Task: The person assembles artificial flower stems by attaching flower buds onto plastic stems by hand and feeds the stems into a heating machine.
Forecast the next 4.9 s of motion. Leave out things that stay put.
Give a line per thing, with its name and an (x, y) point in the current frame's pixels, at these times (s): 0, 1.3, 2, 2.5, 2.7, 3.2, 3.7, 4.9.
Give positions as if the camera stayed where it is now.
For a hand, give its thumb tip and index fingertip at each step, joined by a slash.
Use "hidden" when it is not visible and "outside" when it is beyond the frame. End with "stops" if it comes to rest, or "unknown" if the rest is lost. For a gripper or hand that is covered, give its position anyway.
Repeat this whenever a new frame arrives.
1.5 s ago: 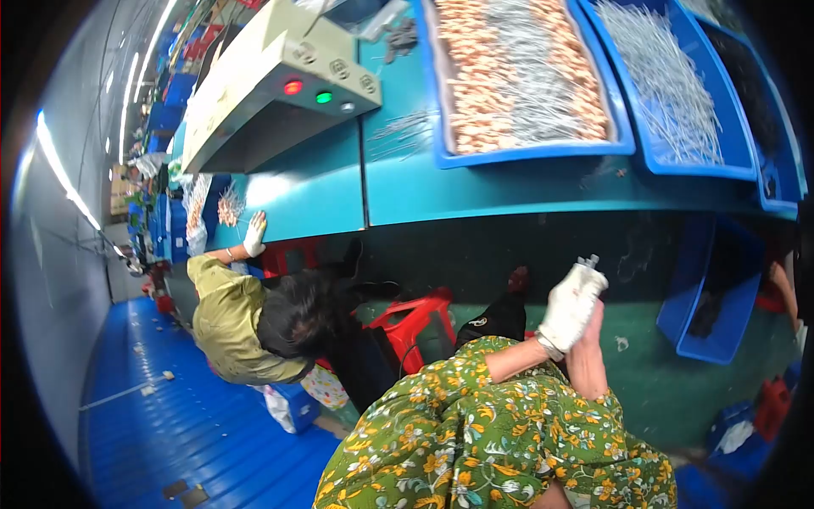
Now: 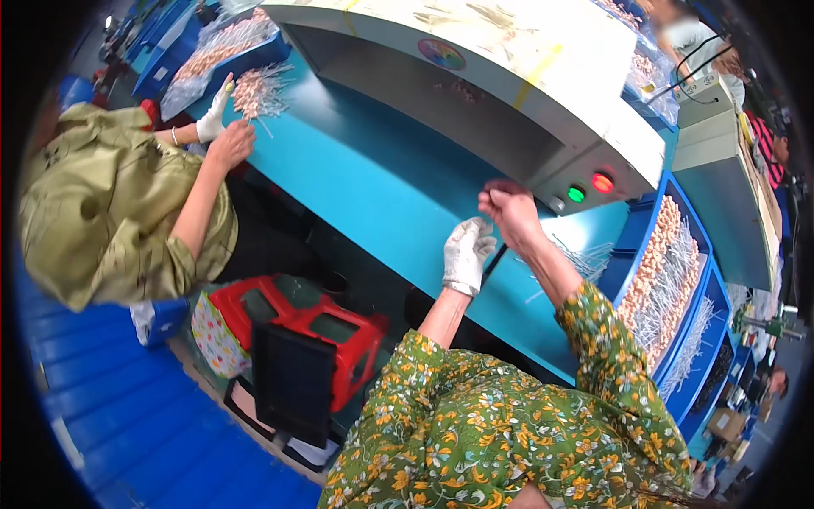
thin grey plastic stem: hidden hidden hidden hidden hidden (527, 258) (529, 273) (540, 280)
left hand: (475, 223)/(480, 220) (516, 240)/(521, 230) (576, 285)/(574, 289) (572, 292)/(570, 296) (562, 281)/(563, 286) (481, 210)/(481, 202) (492, 122)/(490, 120) (305, 99)/(316, 81)
right hand: (491, 188)/(485, 186) (575, 280)/(574, 286) (563, 304)/(561, 310) (574, 278)/(567, 278) (563, 269)/(558, 273) (529, 264)/(524, 272) (525, 275)/(525, 284) (539, 282)/(539, 291)

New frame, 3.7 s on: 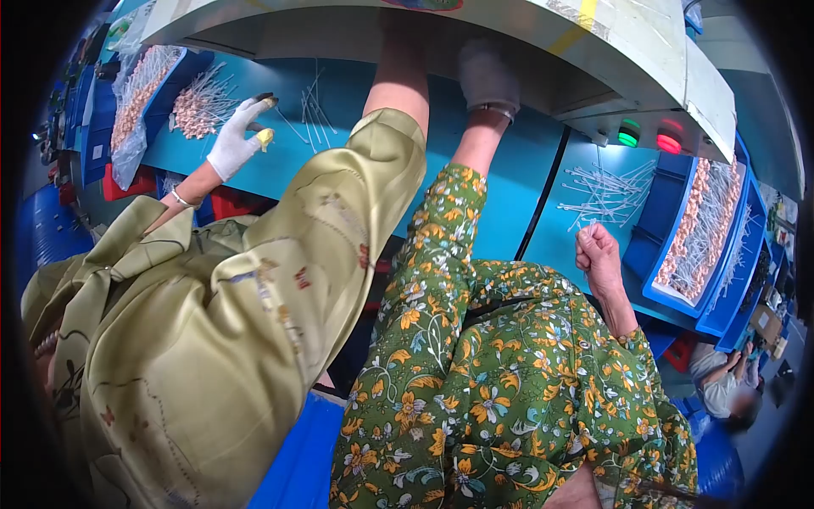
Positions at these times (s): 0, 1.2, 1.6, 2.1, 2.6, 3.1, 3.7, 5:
thin grey plastic stem: (585, 228) (594, 229) (589, 231) (591, 231) (590, 231) (590, 236) (595, 233) (624, 219)
left hand: (504, 52)/(500, 49) (258, 109)/(261, 79) (280, 74)/(293, 61) (297, 46)/(311, 39) (339, 89)/(343, 72) (333, 92)/(341, 83) (249, 111)/(261, 102) (599, 187)/(601, 183)
right hand: (582, 231)/(583, 240) (594, 232)/(595, 241) (590, 236)/(590, 244) (591, 235)/(591, 243) (591, 235)/(591, 243) (591, 239)/(590, 246) (595, 238)/(594, 245) (625, 225)/(621, 229)

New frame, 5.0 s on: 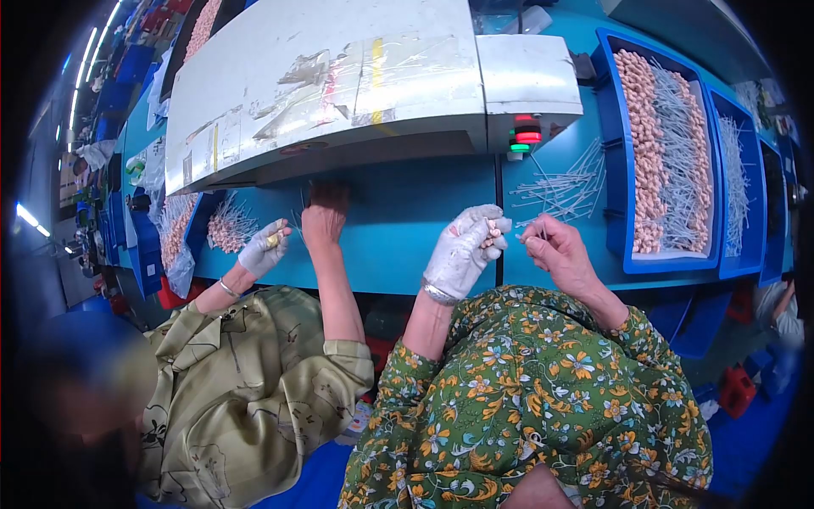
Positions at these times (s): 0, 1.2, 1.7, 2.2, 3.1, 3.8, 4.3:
thin grey plastic stem: (525, 235) (546, 263) (544, 267) (546, 274) (550, 298) (543, 299) (564, 229)
handful of peach flower buds: (492, 234) (521, 267) (517, 273) (515, 277) (518, 304) (514, 301) hidden
left hand: (487, 220)/(496, 212) (532, 265)/(536, 256) (534, 275)/(530, 261) (534, 281)/(532, 267) (542, 301)/(538, 297) (538, 298)/(535, 294) (522, 269)/(523, 255)
right hand: (527, 241)/(527, 245) (543, 268)/(544, 262) (549, 273)/(547, 272) (555, 280)/(553, 278) (569, 309)/(570, 308) (552, 303)/(553, 302) (574, 229)/(572, 225)

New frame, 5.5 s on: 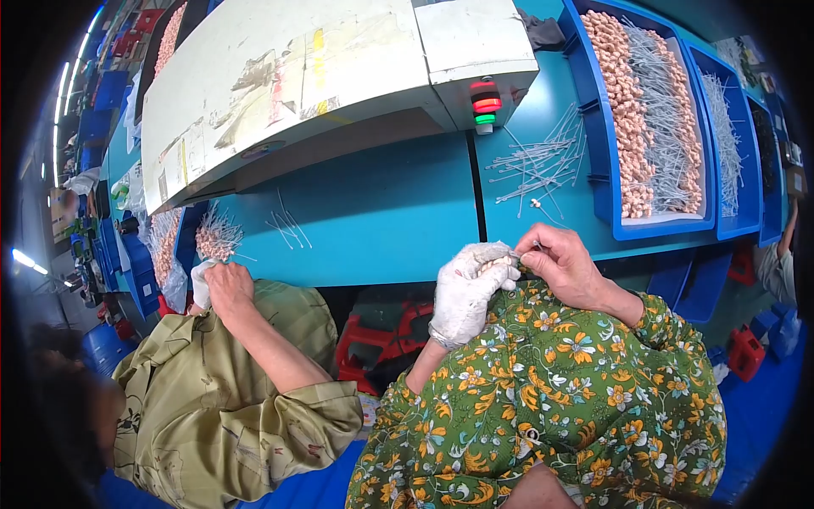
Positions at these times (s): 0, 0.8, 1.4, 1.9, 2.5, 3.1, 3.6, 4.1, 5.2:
thin grey plastic stem: (518, 256) (528, 273) (526, 278) (518, 281) (520, 286) (525, 298) (517, 288) (497, 267) (506, 284)
handful of peach flower buds: (487, 267) (494, 286) (495, 285) (485, 287) (486, 295) (492, 306) (483, 297) hidden hidden
left hand: (504, 266)/(505, 250) (512, 283)/(516, 273) (513, 287)/(513, 278) (504, 283)/(503, 275) (506, 291)/(510, 283) (513, 304)/(521, 298) (507, 289)/(504, 286) (485, 265)/(485, 259) (497, 288)/(494, 283)
right hand: (525, 256)/(523, 256) (536, 274)/(537, 277) (531, 282)/(534, 282) (527, 283)/(526, 279) (537, 286)/(533, 286) (538, 300)/(536, 298) (531, 289)/(531, 289) (510, 265)/(513, 264) (514, 285)/(517, 285)

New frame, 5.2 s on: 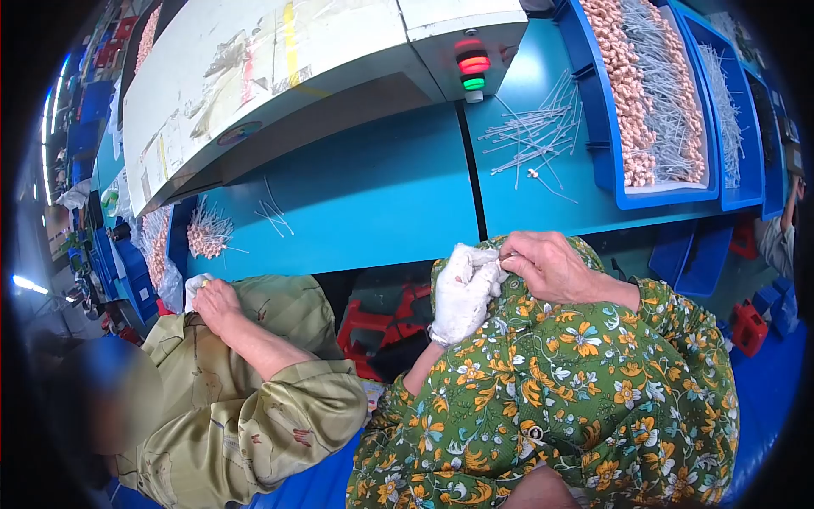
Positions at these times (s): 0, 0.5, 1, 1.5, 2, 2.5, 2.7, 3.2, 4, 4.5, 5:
thin grey plastic stem: (504, 258) (506, 268) (501, 266) (504, 257) (547, 163) (559, 174) stops
thin grey plastic stem: hidden hidden hidden hidden hidden hidden hidden hidden (501, 235) (503, 252) (509, 263)
handful of peach flower buds: hidden hidden hidden hidden hidden (485, 240) (490, 244) (484, 243) (478, 249) (482, 256) hidden
left hand: (495, 264)/(491, 259) (500, 272)/(497, 269) (490, 265)/(487, 263) (499, 258)/(498, 258) (486, 256)/(493, 215) (495, 244)/(494, 213) (496, 251)/(488, 212) (499, 246)/(499, 225) (478, 241)/(480, 235) (488, 249)/(485, 247) (494, 259)/(488, 257)
right hand: (512, 260)/(516, 260) (513, 269)/(519, 272) (509, 265)/(517, 269) (514, 258)/(520, 262) (556, 167)/(554, 158) (542, 208)/(536, 202) (507, 247)/(498, 236) (504, 240)/(505, 231) (511, 243)/(508, 243) (520, 251)/(512, 250) (526, 260)/(524, 264)

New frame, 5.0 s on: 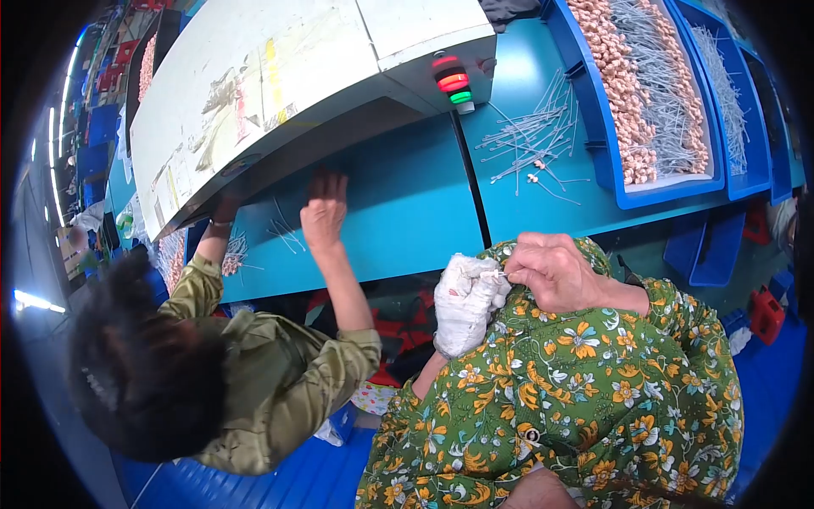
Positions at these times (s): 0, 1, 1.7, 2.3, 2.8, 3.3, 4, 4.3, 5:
thin grey plastic stem: (505, 274) (506, 285) (503, 283) (530, 229) (552, 169) stops
thin grey plastic stem: hidden hidden hidden hidden hidden hidden (547, 127) (552, 141) (507, 220)
handful of peach flower buds: hidden hidden hidden hidden hidden (464, 237) (463, 227) (481, 217) (490, 230)
left hand: (490, 270)/(485, 268) (492, 282)/(492, 280) (497, 279)/(489, 279) (505, 243)/(504, 231) (492, 236)/(491, 219) (477, 244)/(464, 224) (478, 225)/(465, 213) (488, 219)/(482, 205) (492, 234)/(493, 218)
right hand: (521, 269)/(519, 274) (526, 287)/(528, 285) (520, 282)/(519, 280) (537, 232)/(538, 233) (560, 170)/(560, 162) (518, 146)/(519, 138) (550, 126)/(549, 127) (558, 135)/(556, 134) (514, 222)/(511, 221)

